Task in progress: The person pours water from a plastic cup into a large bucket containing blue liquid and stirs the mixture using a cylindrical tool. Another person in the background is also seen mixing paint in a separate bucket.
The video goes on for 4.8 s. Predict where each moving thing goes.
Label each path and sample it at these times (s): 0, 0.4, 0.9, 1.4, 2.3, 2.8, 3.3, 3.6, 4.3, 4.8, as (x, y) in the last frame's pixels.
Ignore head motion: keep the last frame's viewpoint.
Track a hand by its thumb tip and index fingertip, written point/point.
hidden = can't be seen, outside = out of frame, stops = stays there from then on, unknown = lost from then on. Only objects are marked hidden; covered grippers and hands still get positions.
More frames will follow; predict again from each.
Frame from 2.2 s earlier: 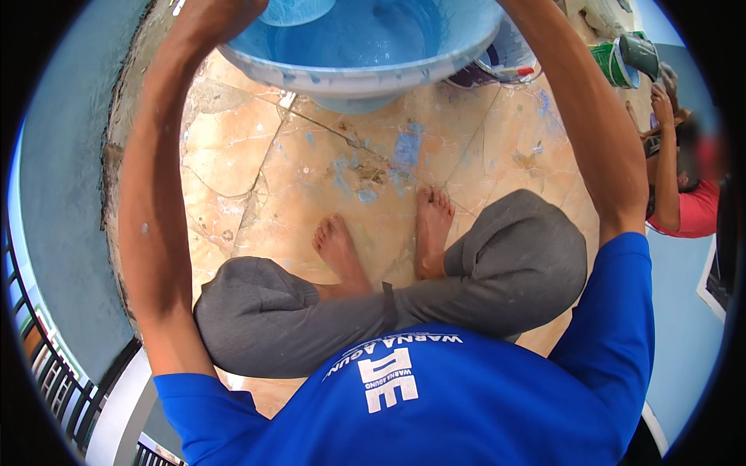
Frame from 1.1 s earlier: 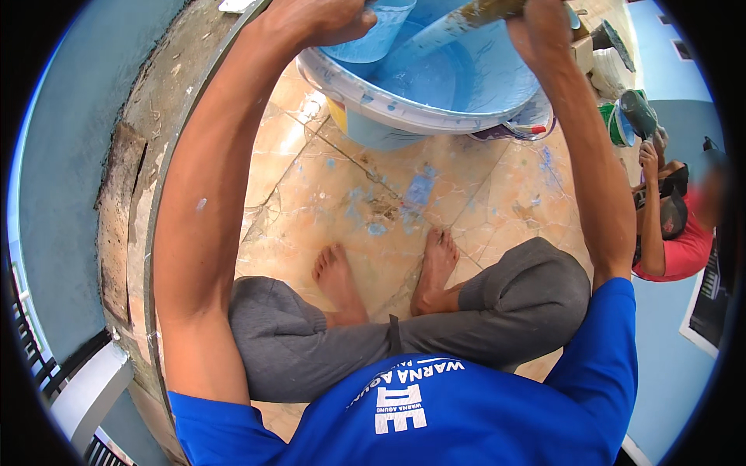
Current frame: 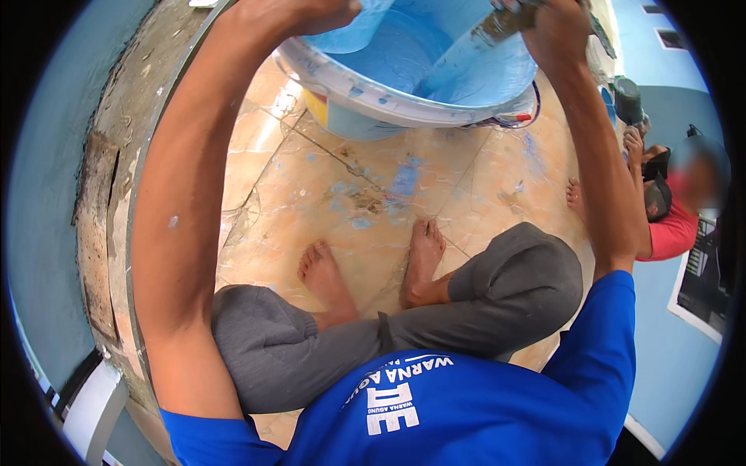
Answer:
translucent plastic measuring cup: (352, 26) (353, 12) (358, 11) (357, 3) (352, 2) (354, 5) (362, 36) (350, 51) (348, 57) (351, 61)
bamboo stirring stick: (480, 42) (432, 4) (476, 20) outside outside (530, 60) (543, 52) (516, 52) (519, 51) (535, 69)
left hand: (341, 4)/outside (338, 0)/outside (342, 4)/outside (339, 5)/outside (327, 11)/outside (317, 7)/(332, 5) (359, 25)/(353, 32) (368, 47)/(356, 50) (367, 49)/(361, 51) (368, 52)/(363, 54)
right hand: outside outside outside outside outside (536, 30)/(555, 41) (556, 27)/(574, 46) (525, 22)/(545, 41) (533, 25)/(551, 42) (550, 48)/(571, 63)

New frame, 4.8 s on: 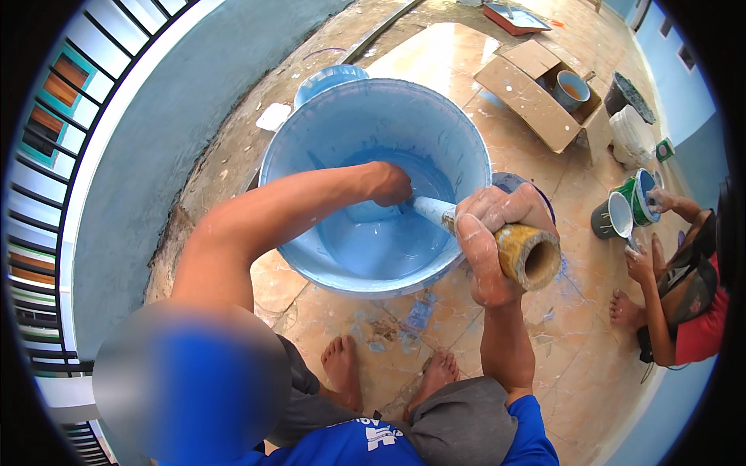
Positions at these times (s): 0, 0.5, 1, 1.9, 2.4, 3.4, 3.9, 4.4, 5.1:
translucent plastic measuring cup: (375, 207) (377, 199) (377, 193) (358, 142) (359, 133) (367, 115) (371, 109) (381, 100) (521, 118)
bamboo stirring stick: (478, 231) (513, 257) (605, 247) (454, 222) (452, 228) (411, 264) stops
small purple paint bucket with brush: (519, 192) (519, 192) (519, 192) (519, 192) (519, 192) (519, 192) (511, 241) (561, 238) (628, 223)
left hand: (389, 198)/(386, 199) (373, 189)/(374, 193) (352, 190)/(359, 193) (312, 160)/(325, 150) (310, 149)/(324, 139) (305, 135)/(323, 121) (309, 127)/(325, 111) (320, 115)/(338, 101) (501, 74)/(511, 81)
right hand: (461, 219)/(485, 229) (522, 247)/(551, 251) (695, 221)/(690, 228) (460, 208)/(489, 202) (457, 227)/(490, 192) (563, 239)/(569, 234) (527, 226)/(535, 229) (570, 210)/(573, 212) (600, 166)/(598, 173)

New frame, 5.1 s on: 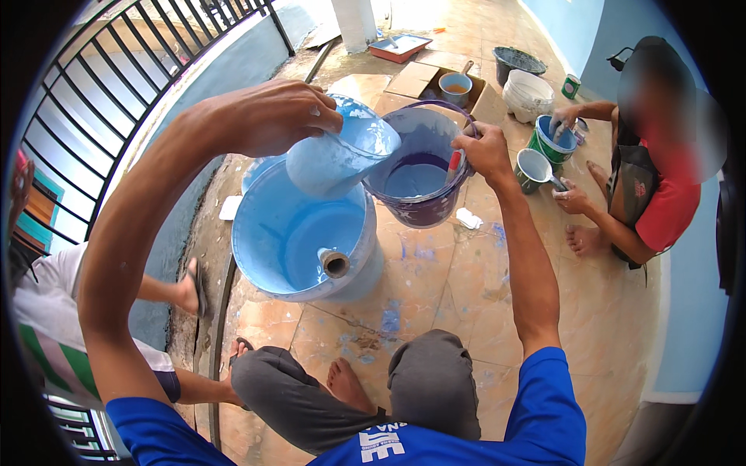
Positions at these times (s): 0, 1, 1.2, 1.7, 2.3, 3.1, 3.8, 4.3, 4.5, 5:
translucent plastic measuring cup: (340, 151) (377, 182) (372, 187) (390, 155) (391, 151) (339, 151) (301, 203) (309, 221) (311, 217) (294, 177)
small purple paint bucket with brush: (417, 167) (438, 200) (437, 201) (433, 209) (423, 212) (414, 201) (431, 233) stops
left hand: (318, 137)/(328, 136) (413, 164)/(406, 167) (413, 176)/(406, 179) (422, 207)/(419, 201) (422, 204)/(410, 199) (299, 176)/(307, 168) (282, 221)/(283, 220) (294, 240)/(289, 244) (297, 237)/(293, 241) (255, 195)/(257, 191)
right hand: (456, 140)/(461, 145) (462, 181)/(462, 185) (461, 185)/(463, 189) (462, 186)/(464, 189) (466, 177)/(469, 180) (475, 188)/(473, 186) (484, 230)/(484, 227) (481, 242)/(483, 234) (484, 245)/(486, 238) (507, 240)/(503, 245)

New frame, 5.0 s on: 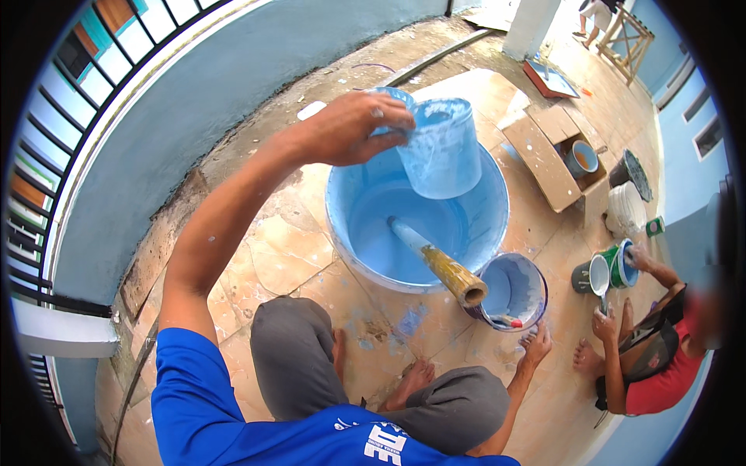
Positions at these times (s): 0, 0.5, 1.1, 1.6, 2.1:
translucent plastic measuring cup: (441, 148) (395, 84) (401, 124) (387, 108) (446, 119)
left hand: (401, 141)/(404, 137) (379, 90)/(383, 91) (389, 129)/(389, 132) (377, 111)/(380, 107) (346, 122)/(351, 108)
right hand: (543, 321)/(535, 322) (549, 332)/(545, 333) (546, 343)/(541, 348) (523, 356)/(519, 357) (504, 334)/(519, 328)

